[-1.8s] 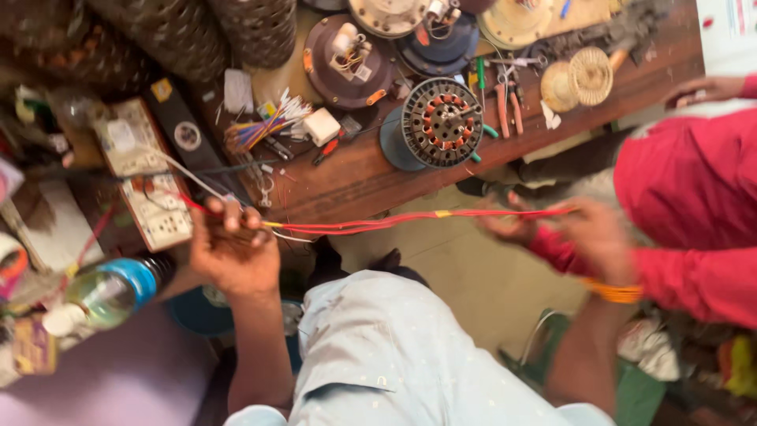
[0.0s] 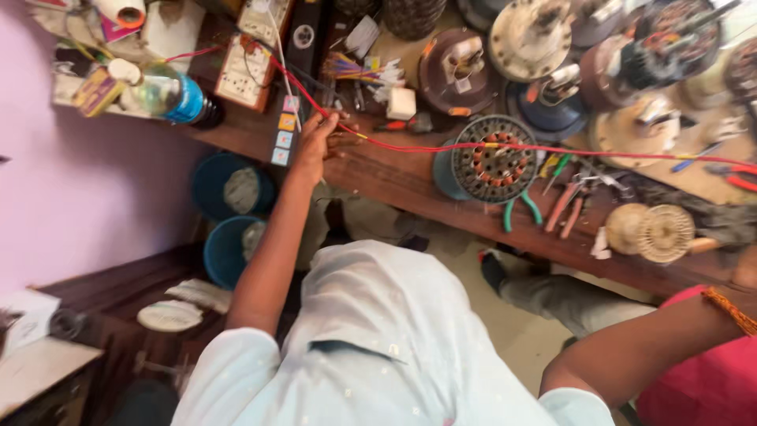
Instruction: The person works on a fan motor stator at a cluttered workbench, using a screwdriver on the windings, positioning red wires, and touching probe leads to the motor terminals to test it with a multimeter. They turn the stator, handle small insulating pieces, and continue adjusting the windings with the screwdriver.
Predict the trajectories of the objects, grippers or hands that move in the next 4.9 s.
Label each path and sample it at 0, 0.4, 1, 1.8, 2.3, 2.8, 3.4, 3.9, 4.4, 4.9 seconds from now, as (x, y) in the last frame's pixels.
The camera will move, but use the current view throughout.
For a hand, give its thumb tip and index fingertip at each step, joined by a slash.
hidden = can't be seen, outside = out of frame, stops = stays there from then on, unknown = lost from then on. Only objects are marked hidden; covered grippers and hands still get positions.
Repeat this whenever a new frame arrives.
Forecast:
red test lead wire: (438, 148) (569, 101) (580, 102) (541, 121) (469, 128) (481, 88) (420, 139) stops
left hand: (324, 121)/(329, 119) (267, 81)/(291, 70) (309, 102)/(330, 99) (341, 130)/(355, 128) (352, 107)/(368, 103) (412, 64)/(426, 77) (421, 202)/(442, 186) (483, 181)/(492, 168) (314, 30)/(279, 9) (304, 32)/(272, 14)
right hand: outside outside outside outside (601, 258)/(614, 254) (721, 124)/(726, 108) (487, 229)/(487, 223) (530, 209)/(538, 196) (517, 239)/(511, 235) (546, 256)/(538, 251)

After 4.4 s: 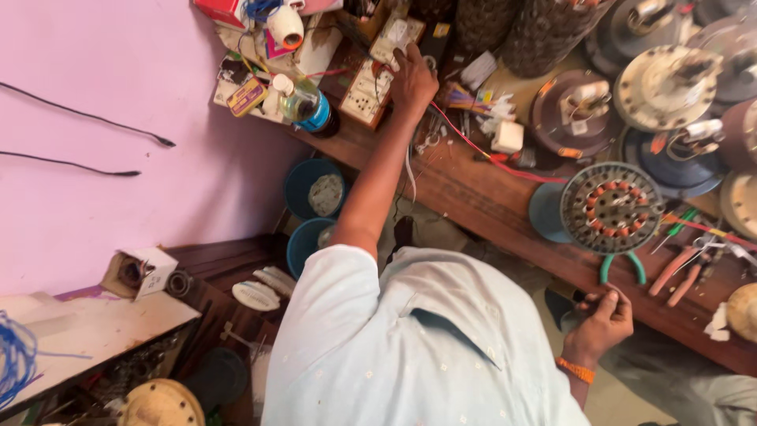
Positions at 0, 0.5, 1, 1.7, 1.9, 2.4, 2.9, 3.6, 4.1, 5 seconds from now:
copper-wound fan stator with shaft: (615, 209) (615, 209) (615, 209) (608, 211) (602, 209) (602, 195) (582, 203) (533, 151) (506, 220) (568, 244)
left hand: (439, 62)/(413, 42) (427, 62)/(404, 45) (463, 189)/(463, 172) (583, 222)/(592, 217) (598, 195)/(598, 196) (619, 223)/(617, 219) (579, 210)/(590, 203) (504, 141)/(503, 135) (483, 221)/(486, 228) (511, 231)/(503, 238)
right hand: (614, 293)/(606, 287) (647, 318)/(636, 311) (666, 337)/(656, 329) (621, 302)/(605, 294) (631, 307)/(616, 299) (630, 317)/(617, 310) (653, 332)/(638, 322) (646, 321)/(630, 312) (719, 280)/(678, 261) (584, 333)/(592, 228)

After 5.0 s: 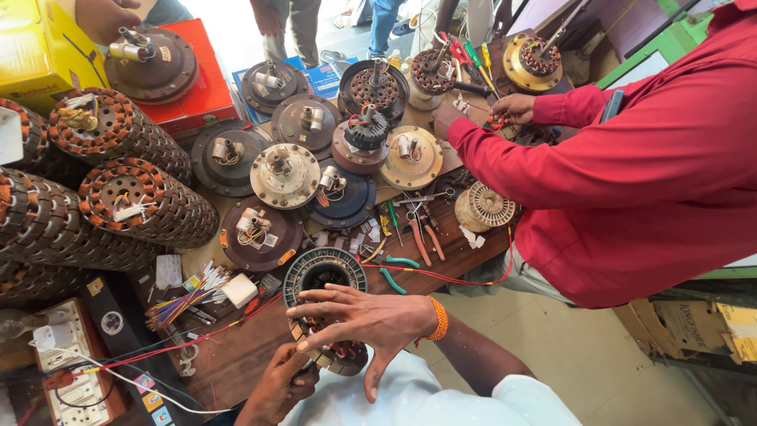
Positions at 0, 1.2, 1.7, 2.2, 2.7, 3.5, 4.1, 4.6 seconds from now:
red test lead wire: (396, 269) (396, 269) (396, 269) (396, 269) (396, 269) (372, 299) (385, 286) (375, 316)
copper-wound fan stator with shaft: (329, 337) (324, 348) (338, 361) (329, 289) (322, 295) (291, 343) (294, 332) (294, 332)
blue-grey plastic spool stand: (325, 278) (325, 278) (325, 278) (325, 278) (325, 278) (300, 338) (302, 331) (302, 331)
beige plastic spool: (485, 206) (485, 206) (485, 206) (485, 206) (485, 206) (485, 206) (487, 210) (491, 246)
left hand: (307, 352)/(311, 359) (309, 358)/(316, 366) (328, 352)/(322, 367) (324, 291)/(325, 284) (286, 310)/(281, 296) (255, 358)/(257, 351) (212, 380)/(230, 368) (256, 398)/(260, 399)
right hand: (381, 405)/(302, 346) (363, 410)/(299, 322) (372, 421)/(313, 356) (343, 333)/(320, 258) (393, 287)/(389, 280) (443, 288)/(438, 289) (510, 223)/(499, 224) (503, 259)/(508, 253)

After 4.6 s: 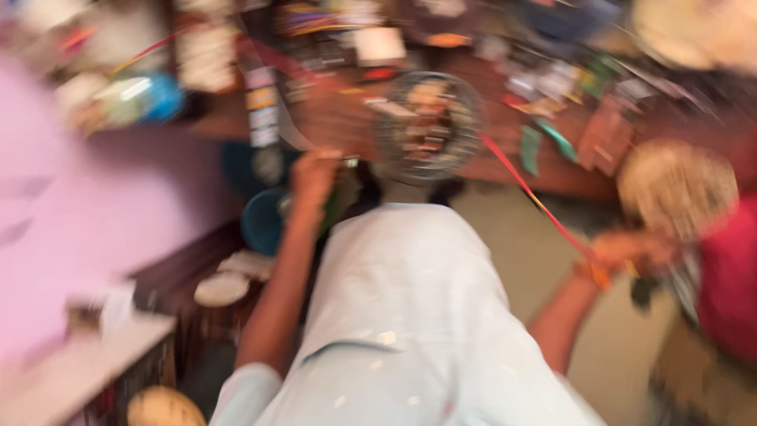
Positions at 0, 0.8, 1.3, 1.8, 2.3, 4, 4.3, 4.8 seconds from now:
red test lead wire: (509, 166) (151, 321) stops
beige plastic spool: (677, 192) (426, 191) (229, 250) (180, 313) hidden (178, 322) stops
left hand: (335, 157)/(337, 160) (404, 173)/(403, 155) (228, 258)/(225, 248) (177, 328)/(183, 326) (237, 321)/(230, 338) (312, 251)/(273, 242) (308, 293)/(278, 280) (346, 325)/(332, 306)
right hand: (671, 215)/(680, 214) (463, 183)/(465, 173) (298, 189)/(288, 185) (326, 157)/(320, 161) (348, 145)/(345, 147) (351, 185)/(349, 191) (318, 196)/(317, 198) (250, 137)/(245, 133)

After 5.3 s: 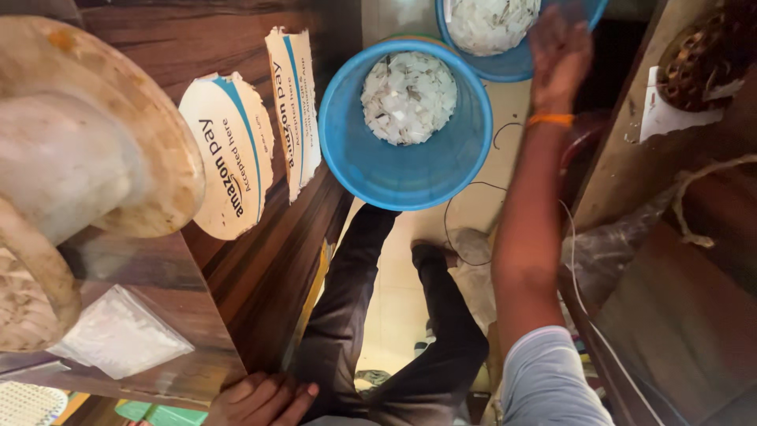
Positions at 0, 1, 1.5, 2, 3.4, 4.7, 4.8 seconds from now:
small white insulating piece: hidden hidden hidden (352, 335) outside outside hidden
left hand: (289, 390)/(305, 385) (367, 161)/(372, 143) (341, 257)/(344, 244) (297, 337)/(297, 312) outside outside outside
right hand: outside (495, 6)/outside (509, 7)/outside (373, 334)/(383, 275) outside outside outside

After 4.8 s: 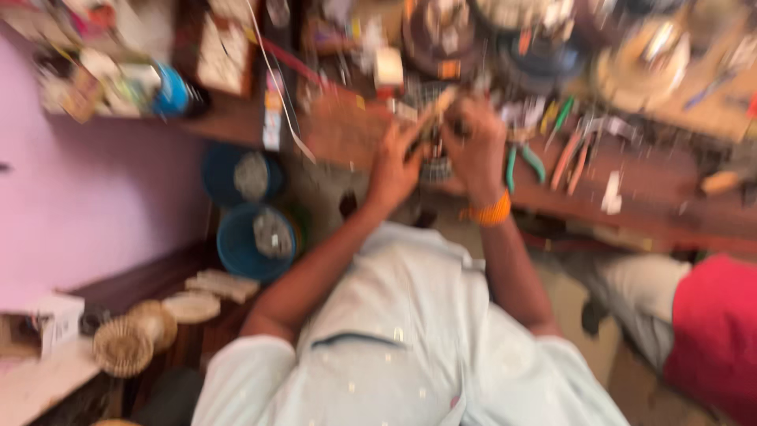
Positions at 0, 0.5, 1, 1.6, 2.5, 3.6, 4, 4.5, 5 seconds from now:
copper-wound fan stator with shaft: (433, 121) (420, 117) (421, 112) (404, 109) (414, 114) (431, 115) (433, 115) (428, 118) (425, 118)
left hand: (425, 148)/(427, 115) (423, 138)/(424, 99) (417, 133)/(421, 92) (386, 142)/(388, 111) (390, 140)/(398, 102) (436, 116)/(422, 94) (433, 112)/(423, 95) (420, 128)/(415, 101) (424, 130)/(418, 109)
right hand: (442, 124)/(450, 119) (436, 114)/(442, 106) (432, 107)/(439, 102) (419, 127)/(417, 111) (416, 123)/(423, 111) (459, 144)/(453, 137) (462, 141)/(456, 136) (425, 147)/(435, 110) (443, 157)/(433, 112)

